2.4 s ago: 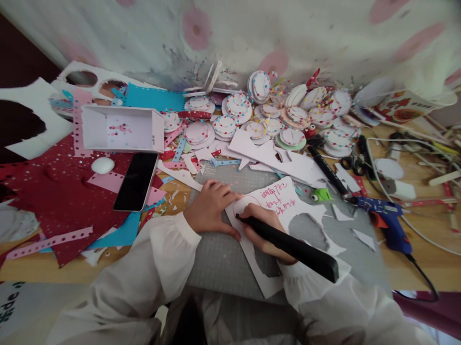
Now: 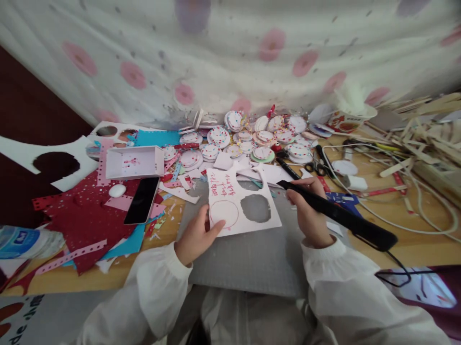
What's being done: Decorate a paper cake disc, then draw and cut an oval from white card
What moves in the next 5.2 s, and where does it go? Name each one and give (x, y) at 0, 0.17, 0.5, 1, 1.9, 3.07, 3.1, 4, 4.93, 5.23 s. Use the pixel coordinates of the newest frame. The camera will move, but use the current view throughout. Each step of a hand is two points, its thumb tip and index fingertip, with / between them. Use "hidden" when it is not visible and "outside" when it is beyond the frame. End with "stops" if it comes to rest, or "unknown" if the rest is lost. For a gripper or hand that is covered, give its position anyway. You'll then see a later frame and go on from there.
long black craft knife: (339, 215) (323, 215) (276, 212) (261, 226) (258, 236) (270, 213) (266, 212) (259, 228) (262, 236) (263, 224)
left hand: (226, 221)/(218, 211) (219, 215)/(209, 202) (228, 233)/(231, 193) (228, 232)/(231, 192) (227, 231)/(232, 193) (225, 235)/(232, 196) (225, 236)/(232, 195) (228, 230)/(231, 192) (224, 234)/(234, 198) (224, 234)/(233, 198)
right hand: (288, 190)/(293, 185) (275, 194)/(280, 189) (237, 208)/(239, 203) (229, 222)/(228, 216) (227, 229)/(225, 223) (233, 216)/(233, 214) (232, 217)/(232, 214) (228, 226)/(224, 223) (232, 230)/(227, 229) (235, 229)/(228, 227)

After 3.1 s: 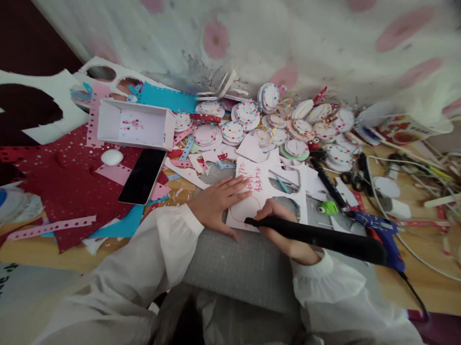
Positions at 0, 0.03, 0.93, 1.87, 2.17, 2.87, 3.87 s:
long black craft knife: (317, 237) (309, 233) (284, 242) (288, 253) (290, 238) hidden (299, 234)
right hand: (258, 224)/(259, 222) (257, 224)/(258, 222) (243, 228)/(240, 225) (249, 235)/(243, 233) (251, 233)/(244, 230) unknown

